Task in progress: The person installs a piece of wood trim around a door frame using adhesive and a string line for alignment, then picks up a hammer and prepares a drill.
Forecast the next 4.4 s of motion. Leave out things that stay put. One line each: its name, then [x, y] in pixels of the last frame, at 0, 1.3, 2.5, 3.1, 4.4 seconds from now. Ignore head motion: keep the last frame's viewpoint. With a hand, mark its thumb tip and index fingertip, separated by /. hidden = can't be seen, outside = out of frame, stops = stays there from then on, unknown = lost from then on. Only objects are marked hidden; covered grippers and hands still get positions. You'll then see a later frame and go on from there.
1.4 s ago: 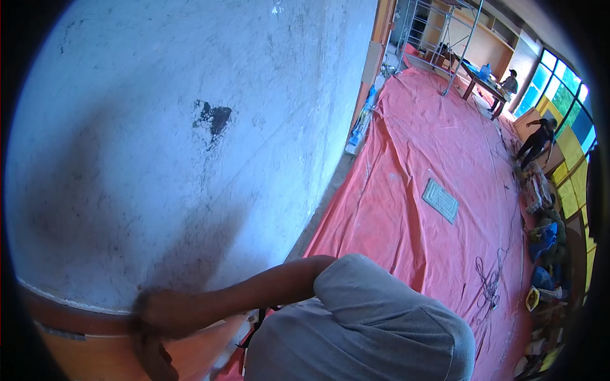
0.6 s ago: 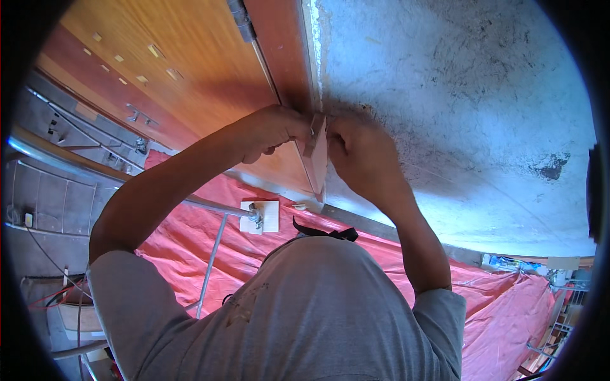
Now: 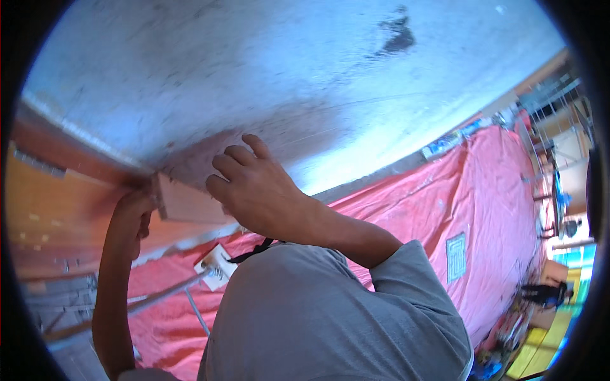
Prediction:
left hand: [150, 199]/[146, 204] [150, 197]/[152, 201] [148, 198]/[143, 202] [163, 200]/[156, 211] [171, 250]/[167, 230]
right hand: [228, 194]/[221, 182] [393, 125]/[393, 113] [424, 123]/[425, 115] [416, 109]/[407, 99] [290, 178]/[279, 171]

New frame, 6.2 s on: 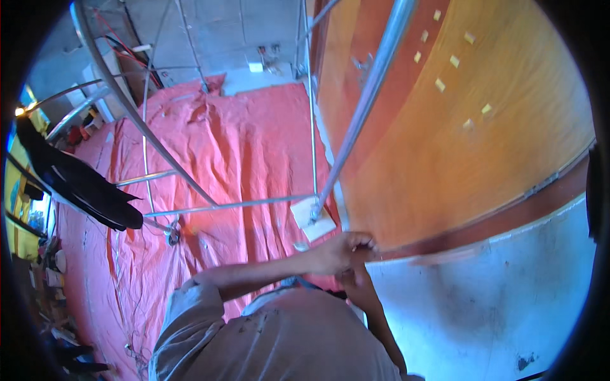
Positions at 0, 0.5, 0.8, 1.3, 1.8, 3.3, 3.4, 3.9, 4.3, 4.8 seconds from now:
spool of string line: [301, 247] [301, 247] [334, 249] [323, 244] [378, 181] [367, 132] [367, 131] [357, 119] [328, 98] [313, 69]
left hand: [370, 258]/[372, 258] [310, 196]/[329, 202] [333, 225]/[328, 242] [415, 219]/[400, 244] [173, 151]/[149, 143] [182, 119]/[156, 107] [198, 120]/[172, 103] [350, 131]/[362, 109] [337, 104]/[333, 102] [315, 66]/[324, 74]
right hand: [344, 276]/[345, 262] [333, 227]/[329, 227] [367, 206]/[357, 199] [329, 254]/[330, 247] [392, 177]/[387, 173] [382, 126]/[373, 126] [383, 125]/[374, 125] [371, 119]/[364, 122] [350, 237]/[354, 243] [312, 84]/[322, 72]

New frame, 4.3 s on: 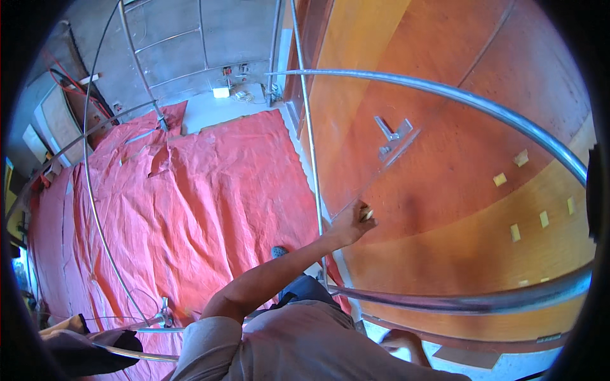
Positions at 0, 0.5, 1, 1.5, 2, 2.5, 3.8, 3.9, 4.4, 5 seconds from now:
spool of string line: [366, 214] [347, 167] [376, 129] [352, 197] [353, 220] [373, 155] [415, 162] [417, 159] [395, 175] [402, 172]
left hand: [376, 218]/[365, 207] [347, 157]/[357, 167] [352, 93]/[345, 76] [234, 240]/[225, 238] [210, 310]/[202, 309] [295, 143]/[303, 143] [411, 156]/[417, 165] [410, 154]/[420, 165] [400, 168]/[411, 177] [399, 171]/[413, 178]
right hand: [379, 347]/[382, 348] [340, 187]/[350, 156] [375, 143]/[378, 131] [343, 196]/[342, 199] [342, 213]/[343, 217] [362, 161]/[373, 152] [403, 182]/[406, 183] [404, 179]/[405, 181] [404, 186]/[402, 189] [411, 188]/[413, 184]

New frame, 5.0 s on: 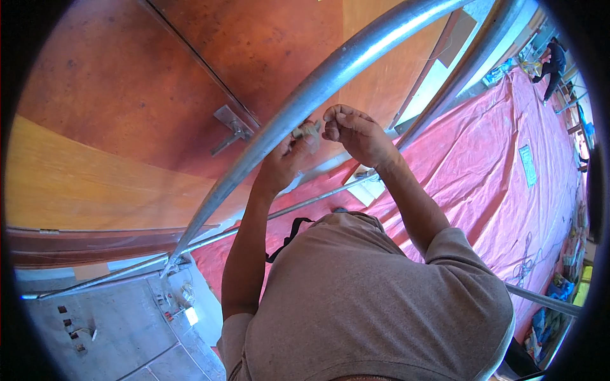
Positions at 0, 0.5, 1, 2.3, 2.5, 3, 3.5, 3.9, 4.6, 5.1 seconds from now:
spool of string line: [307, 131] [306, 132] [294, 136] [254, 204] [252, 209] [256, 200] [268, 192] [270, 194] [220, 193] [172, 168]
left hand: [312, 137]/[311, 115] [300, 120]/[302, 113] [278, 119]/[285, 111] [250, 183]/[252, 183] [241, 187]/[250, 186] [236, 174]/[259, 172] [248, 167]/[272, 168] [256, 169]/[270, 172] [203, 188]/[211, 188] [257, 273]/[264, 259]
right hand: [337, 121]/[330, 118] [329, 135]/[327, 131] [344, 130]/[343, 136] [269, 149]/[263, 147] [273, 153]/[266, 151] [271, 171]/[260, 162] [273, 167]/[267, 164] [281, 147]/[277, 144] [248, 171]/[234, 157] [180, 183]/[175, 171]

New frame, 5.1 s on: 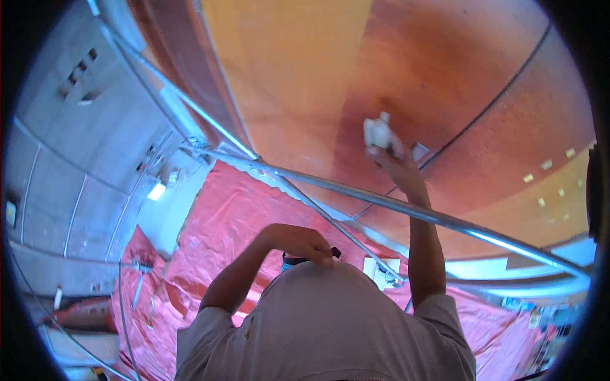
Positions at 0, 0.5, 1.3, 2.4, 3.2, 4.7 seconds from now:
spool of string line: [377, 132] [297, 105] [205, 87] [231, 64] [239, 67] [162, 90]
left hand: [328, 261]/[333, 255] [300, 86]/[302, 90] [206, 66]/[217, 70] [177, 88]/[179, 88] [240, 59]/[243, 61] [164, 87]/[165, 91]
right hand: [371, 148]/[372, 135] [357, 135]/[365, 112] [290, 113]/[288, 70] [228, 58]/[237, 57] [247, 68]/[255, 73] [135, 71]/[138, 66]

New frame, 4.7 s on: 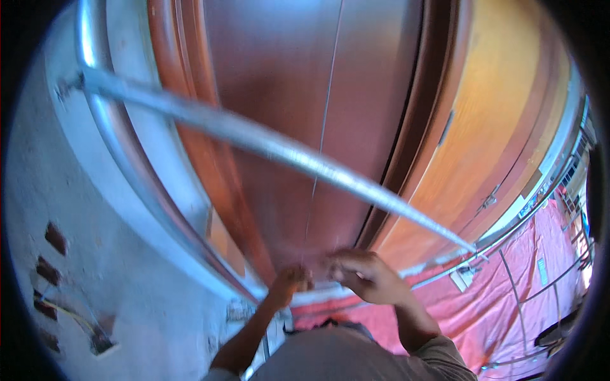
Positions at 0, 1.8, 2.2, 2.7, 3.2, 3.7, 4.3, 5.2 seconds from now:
spool of string line: [301, 279] hidden [310, 265] [311, 268] [296, 278] [308, 254] [282, 191] [220, 210]
left hand: [305, 273]/[307, 278] [316, 243]/[321, 248] [308, 252]/[317, 256] [301, 252]/[314, 251] [308, 281]/[304, 271] [301, 248]/[307, 243] [273, 220]/[265, 208] [219, 197]/[218, 191]
right hand: [336, 277]/[327, 264] [280, 201]/[285, 196] [306, 226]/[305, 221] [317, 282]/[311, 252] [327, 247]/[322, 243] [316, 271]/[313, 248] [290, 197]/[286, 191] [232, 212]/[231, 204]

